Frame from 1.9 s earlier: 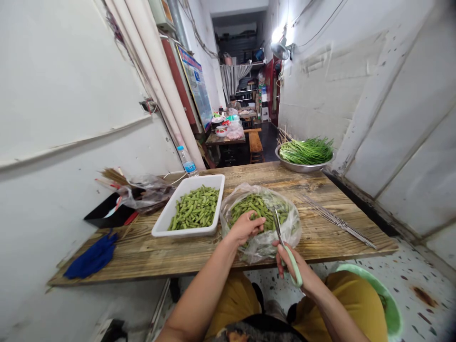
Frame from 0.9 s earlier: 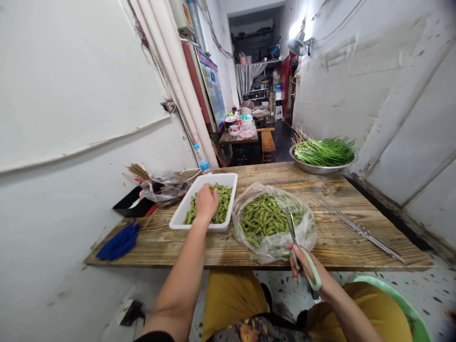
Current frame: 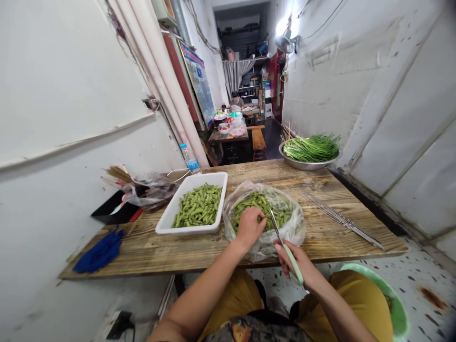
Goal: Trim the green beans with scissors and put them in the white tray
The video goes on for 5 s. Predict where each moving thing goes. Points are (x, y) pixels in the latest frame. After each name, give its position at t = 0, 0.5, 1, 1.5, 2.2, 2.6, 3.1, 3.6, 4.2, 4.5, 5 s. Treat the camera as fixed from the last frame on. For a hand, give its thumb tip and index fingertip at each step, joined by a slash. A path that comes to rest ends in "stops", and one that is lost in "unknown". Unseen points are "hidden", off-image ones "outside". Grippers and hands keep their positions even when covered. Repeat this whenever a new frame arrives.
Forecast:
green bean pod: hidden hidden hidden hidden hidden hidden hidden (254, 214) (255, 216) (258, 218) (261, 225)
left hand: (264, 220)/(264, 221) (266, 223)/(266, 226) (269, 222)/(266, 225) (266, 211)/(261, 211) (269, 215)/(264, 220) (270, 218)/(267, 223) (214, 202)/(210, 195) (258, 215)/(261, 214) (261, 218)/(260, 215) (261, 215)/(261, 215) (265, 220)/(265, 227)
right hand: (275, 246)/(273, 246) (272, 244)/(276, 257) (272, 244)/(277, 253) (277, 243)/(273, 251) (275, 241)/(272, 248) (273, 239)/(272, 252) (279, 238)/(275, 243) (272, 244)/(273, 253) (271, 245)/(270, 245) (271, 248)/(268, 241) (270, 250)/(267, 241)

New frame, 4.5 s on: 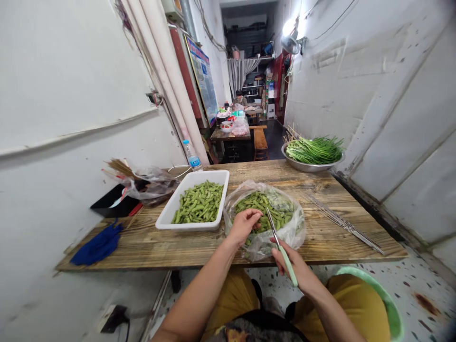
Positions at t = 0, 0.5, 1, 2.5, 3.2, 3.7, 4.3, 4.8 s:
left hand: (263, 214)/(263, 215) (267, 220)/(266, 227) (261, 216)/(260, 220) (268, 215)/(262, 219) (257, 208)/(253, 215) (253, 228)/(251, 227) (255, 212)/(258, 209) (268, 223)/(266, 224)
right hand: (272, 248)/(268, 241) (271, 250)/(267, 241) (274, 247)/(271, 245) (275, 243)/(272, 249) (274, 241)/(272, 246) (276, 244)/(275, 253) (268, 248)/(266, 251) (269, 247)/(270, 250)

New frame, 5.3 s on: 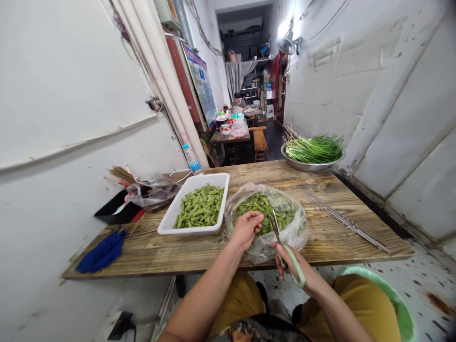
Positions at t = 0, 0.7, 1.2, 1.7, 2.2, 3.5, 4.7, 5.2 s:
left hand: (266, 216)/(261, 216) (256, 211)/(254, 211) (266, 222)/(266, 221) (270, 226)/(273, 226) (267, 218)/(266, 219) (251, 216)/(254, 214) (271, 224)/(270, 227) (265, 222)/(266, 217)

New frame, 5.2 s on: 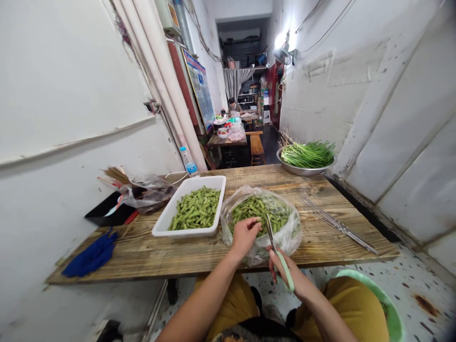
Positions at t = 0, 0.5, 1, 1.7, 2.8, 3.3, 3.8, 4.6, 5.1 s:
scissors with pale green handles: (276, 252) (274, 254) (274, 253) (275, 251) (288, 250) (284, 248) (283, 251) (279, 250) (279, 248)
green bean pod: hidden hidden hidden hidden (270, 217) (261, 223) (264, 227) (263, 227) (242, 216)
left hand: (261, 223)/(262, 219) (260, 232)/(261, 234) (261, 230)/(262, 237) (267, 231)/(264, 238) (274, 219)/(272, 221) (264, 217)/(263, 219) (270, 225)/(269, 224) (264, 221)/(258, 223) (243, 212)/(239, 214)
right hand: (269, 251)/(265, 252) (265, 257)/(263, 254) (269, 257)/(273, 244) (267, 255)/(268, 256) (280, 249)/(278, 252) (275, 248)/(272, 249) (274, 251)/(272, 247) (273, 247)/(272, 261) (272, 248)/(271, 254)

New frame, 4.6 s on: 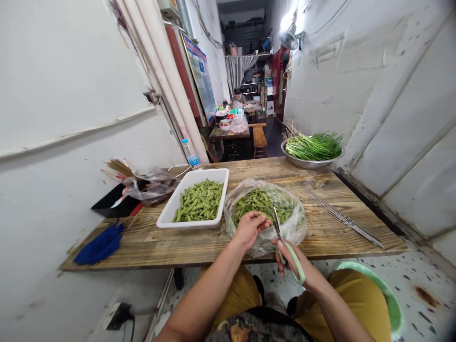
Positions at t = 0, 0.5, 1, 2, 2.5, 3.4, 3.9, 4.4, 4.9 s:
green bean pod: (267, 220) (246, 209) hidden hidden hidden hidden hidden hidden hidden
left hand: (268, 214)/(262, 217) (247, 205)/(243, 207) (251, 201)/(256, 200) (267, 218)/(269, 219) (267, 220)/(269, 220) (263, 211)/(257, 211) (267, 215)/(260, 217) unknown
right hand: (278, 241)/(277, 255) (276, 242)/(275, 247) (279, 240)/(279, 253) (272, 237)/(273, 248) (275, 242)/(277, 247) (277, 239)/(271, 241) (271, 239)/(270, 249) (280, 242)/(274, 247) (286, 243)/(281, 248)

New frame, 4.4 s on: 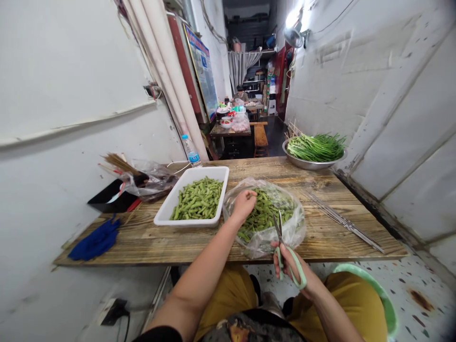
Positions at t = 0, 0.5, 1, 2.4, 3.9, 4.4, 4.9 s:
scissors with pale green handles: (284, 247) (291, 248) (277, 234) (279, 240) stops
right hand: (280, 244)/(273, 248) (285, 245)/(280, 250) (268, 233)/(268, 238) (270, 239)/(272, 247) (272, 239)/(274, 247) (274, 241)/(271, 236) (271, 243)/(270, 237)

